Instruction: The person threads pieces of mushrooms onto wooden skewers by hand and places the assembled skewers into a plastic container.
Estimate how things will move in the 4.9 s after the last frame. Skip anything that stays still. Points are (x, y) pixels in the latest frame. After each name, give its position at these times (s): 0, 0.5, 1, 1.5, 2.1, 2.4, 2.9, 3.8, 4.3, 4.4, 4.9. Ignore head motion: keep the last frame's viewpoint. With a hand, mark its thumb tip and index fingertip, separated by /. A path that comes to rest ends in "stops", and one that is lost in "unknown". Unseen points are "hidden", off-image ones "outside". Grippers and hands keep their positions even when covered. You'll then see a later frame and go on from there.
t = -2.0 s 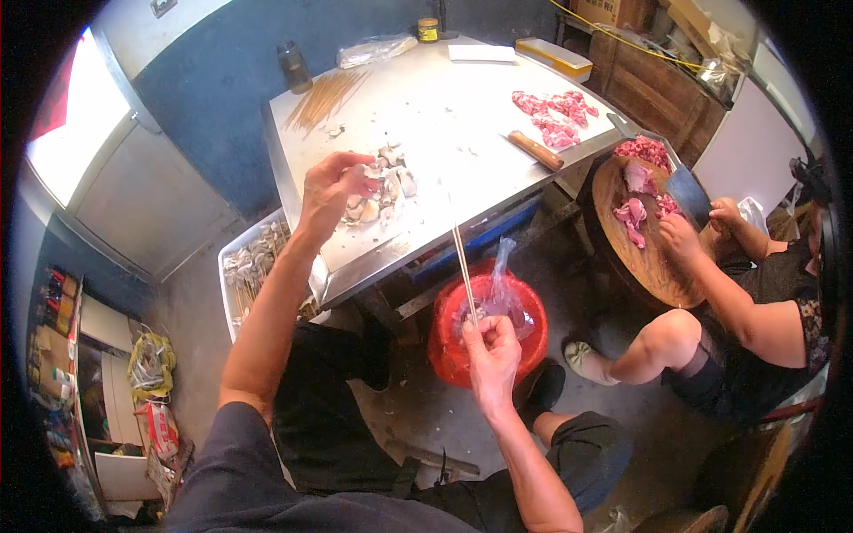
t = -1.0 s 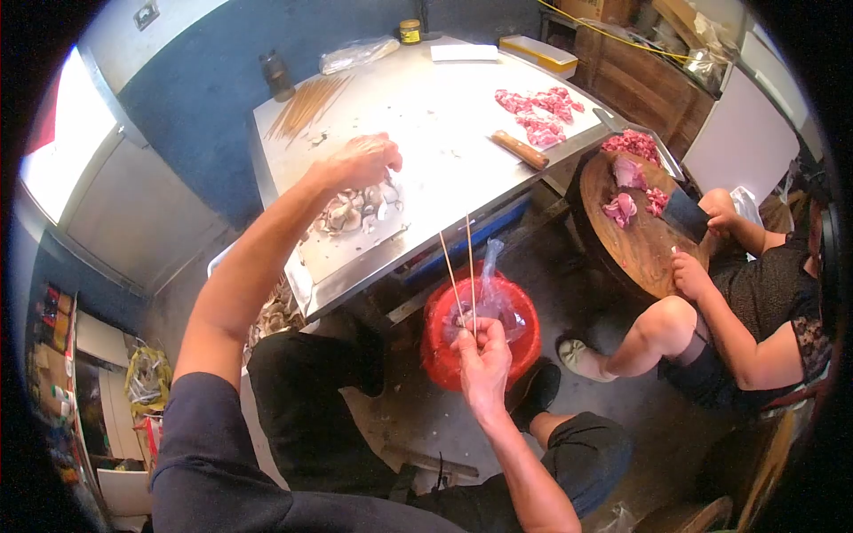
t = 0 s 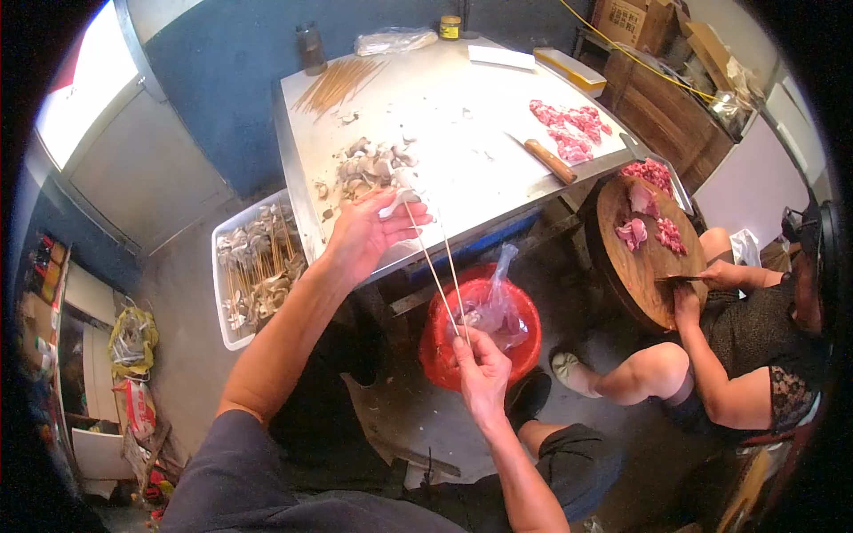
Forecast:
pair of wooden skewers: (444, 273) (441, 272) (463, 271) (443, 273) (429, 274) (434, 275) (441, 273) stops
curved white mushroom strip: (396, 201) (393, 203) (441, 248) (420, 257) (407, 262) (411, 259) (418, 259) (423, 265) stops
small oyster mushroom piece: hidden hidden hidden (376, 189) (388, 201) (394, 199) (410, 213) (418, 252) stops
white oyster mushroom piece: hidden hidden hidden hidden hidden hidden hidden (382, 192) (389, 196) (394, 198) (406, 208)
left hand: (390, 191)/(405, 192) (384, 190)/(401, 191) (378, 191)/(378, 183) (368, 201)/(373, 186) (376, 201)/(377, 194) (380, 201)/(383, 195) (402, 217)/(400, 211) (373, 197)/(378, 187) (391, 202)/(390, 190) (381, 193)/(386, 186) (386, 200)/(393, 197)

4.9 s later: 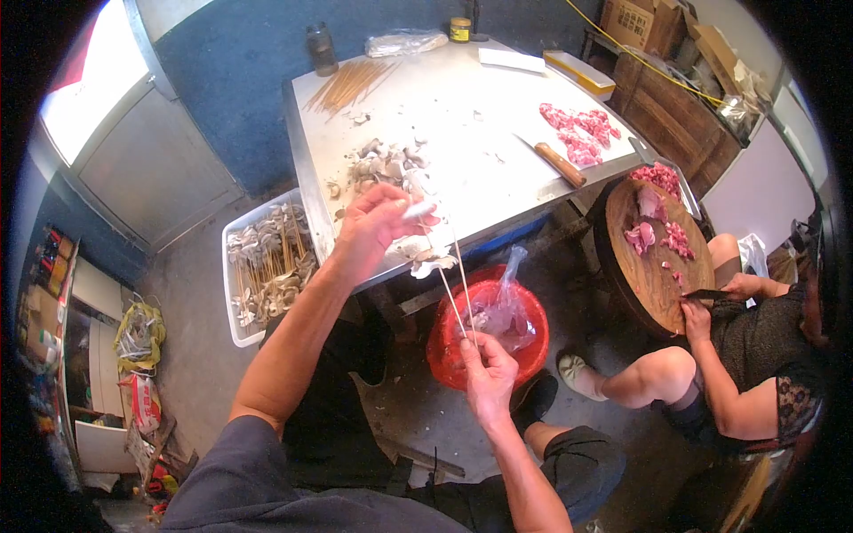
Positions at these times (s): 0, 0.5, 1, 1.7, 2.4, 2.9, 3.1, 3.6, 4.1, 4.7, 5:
pair of wooden skewers: (453, 276) (459, 271) (448, 275) (448, 274) (459, 273) (461, 273) (462, 273) (448, 277) (450, 277) (459, 275) (470, 275)
curved white mushroom strip: (432, 266) (439, 264) (428, 270) (429, 268) (440, 265) (443, 269) (444, 270) (430, 275) (431, 273) (441, 274) (453, 270)
white oyster mushroom piece: (418, 209) (440, 251) (427, 255) (426, 253) hidden hidden hidden hidden hidden hidden hidden
small oyster mushroom piece: hidden hidden (373, 193) (406, 197) (434, 234) (441, 247) (443, 250) hidden hidden hidden hidden
small oyster mushroom piece: hidden hidden hidden hidden hidden hidden hidden (396, 192) (413, 205) (429, 246) (446, 245)
left hand: (398, 201)/(406, 199) (379, 195)/(374, 191) (366, 189)/(371, 185) (408, 206)/(401, 199) (421, 242)/(431, 232) (377, 185)/(388, 178) (372, 180)/(382, 170) (383, 188)/(391, 182) (404, 206)/(404, 196) (413, 237)/(422, 232) (398, 193)/(400, 188)

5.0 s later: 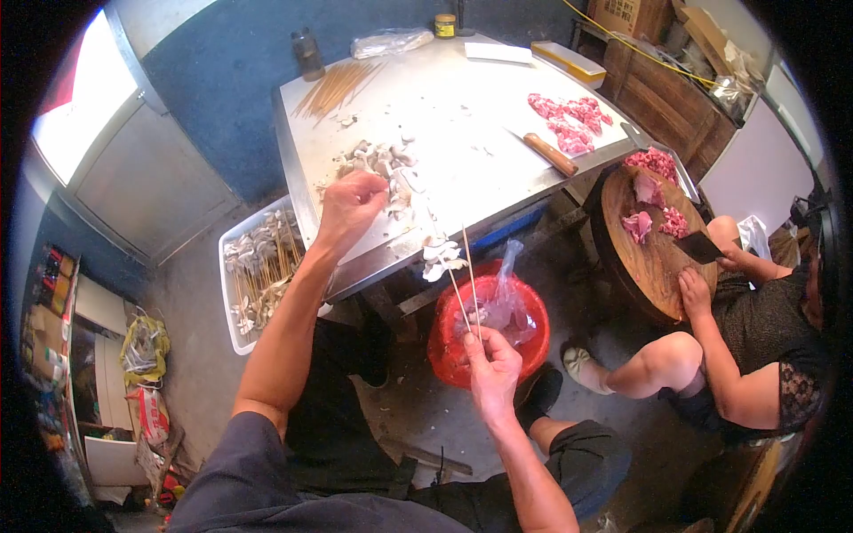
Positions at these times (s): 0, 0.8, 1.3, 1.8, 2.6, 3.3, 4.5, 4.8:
white oyster mushroom piece: hidden hidden hidden (404, 150) (429, 194) (449, 228) (436, 244) (436, 242)
left hand: (384, 193)/(386, 188) (401, 178)/(409, 167) (406, 182)/(413, 179) (398, 165)/(403, 159) (412, 191)/(416, 183) (437, 228)/(443, 222) (424, 198)/(435, 194) (425, 202)/(426, 200)

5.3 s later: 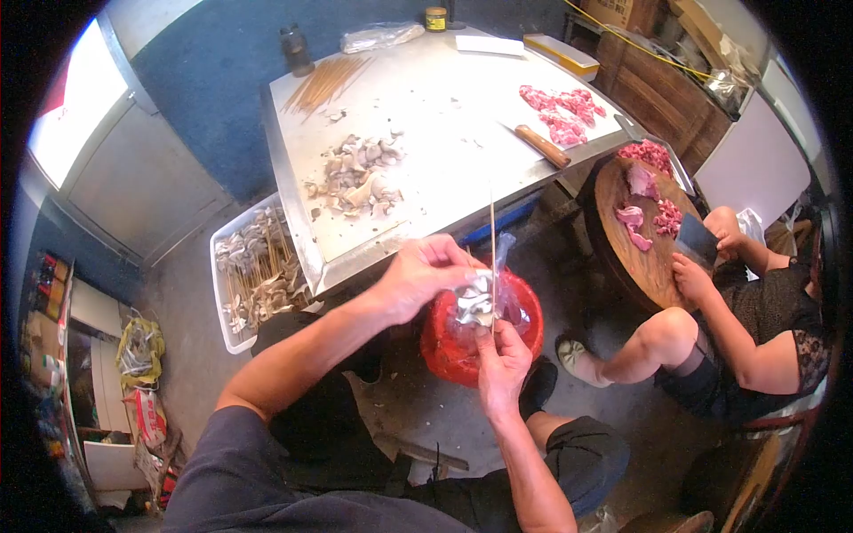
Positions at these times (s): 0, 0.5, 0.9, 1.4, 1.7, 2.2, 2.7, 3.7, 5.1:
pair of wooden skewers: (488, 277) (487, 278) (475, 283) (468, 284) (466, 284) (461, 283) (469, 279) (481, 278) (480, 279)
large oyster mushroom piece: (477, 280) (466, 280) (456, 290) (449, 293) (449, 294) (442, 292) (449, 289) (461, 284) hidden
gray-white mushroom piece: hidden hidden hidden (351, 142) (350, 155) (378, 171) (434, 235) (467, 244) (460, 277)
left hand: (473, 275)/(466, 272) (428, 215)/(430, 212) (347, 168)/(356, 156) (351, 148)/(355, 143) (342, 151)/(347, 135) (381, 183)/(384, 157) (437, 222)/(439, 198) (449, 235)/(448, 231) (343, 170)/(339, 156)
right hand: (481, 326)/(474, 325) (481, 320)/(475, 329) (473, 328)/(468, 336) (467, 330)/(465, 336) (467, 331)/(463, 337) (463, 330)/(459, 338) (470, 330)/(464, 334) stops

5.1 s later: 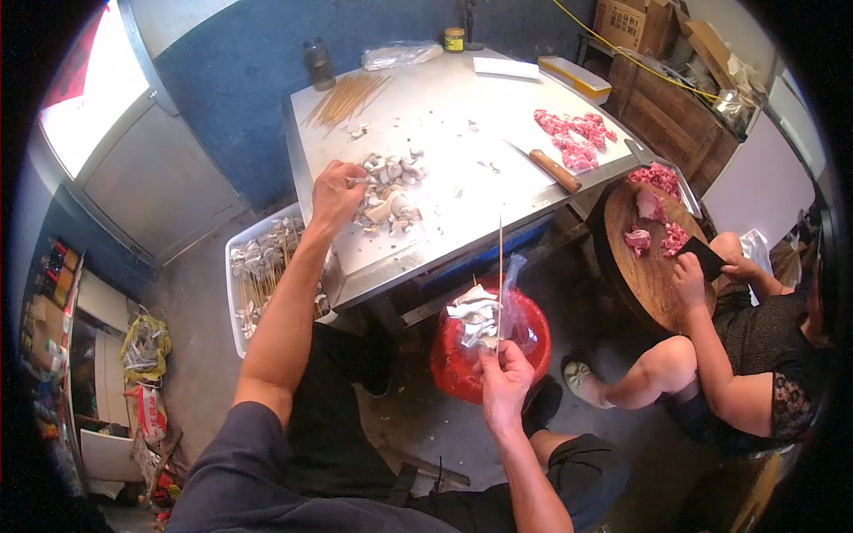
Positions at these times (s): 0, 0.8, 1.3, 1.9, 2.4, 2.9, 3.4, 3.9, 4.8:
gray-white mushroom piece: (356, 180) (365, 173) (376, 181) (367, 180) (456, 246) (482, 270) (492, 289) (495, 294) (487, 296)
left hand: (364, 186)/(361, 172) (364, 179)/(367, 163) (380, 191)/(385, 177) (370, 185)/(371, 179) (446, 235)/(456, 235) (469, 261)/(469, 259) (487, 290)/(482, 285) (491, 298)/(486, 293) (420, 174)/(420, 162)

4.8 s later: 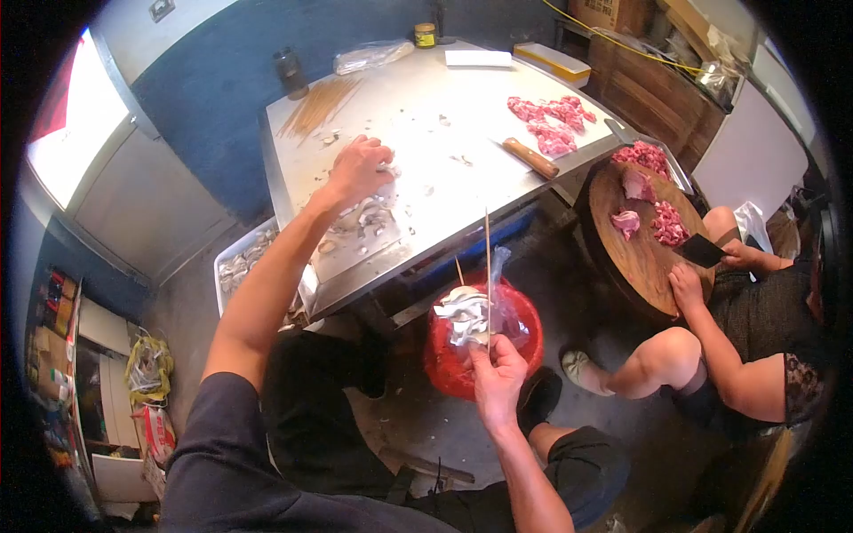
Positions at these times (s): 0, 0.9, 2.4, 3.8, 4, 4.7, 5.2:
pair of wooden skewers: (478, 293) (466, 299) (482, 298) (470, 287) (447, 279) (409, 277) (413, 277)
white oyster mushroom piece: (385, 168) (431, 248) (458, 279) hidden hidden hidden hidden
left hand: (389, 175)/(389, 162) (423, 232)/(431, 231) (460, 287)/(461, 266) (427, 247)/(446, 238) (398, 224)/(414, 213) (364, 213)/(366, 191) (365, 212)/(365, 191)
right hand: (475, 341)/(472, 350) (464, 344)/(462, 352) (475, 340)/(472, 348) (480, 341)/(477, 329) (477, 340)/(473, 335) (454, 354)/(454, 344) (456, 352)/(455, 344)

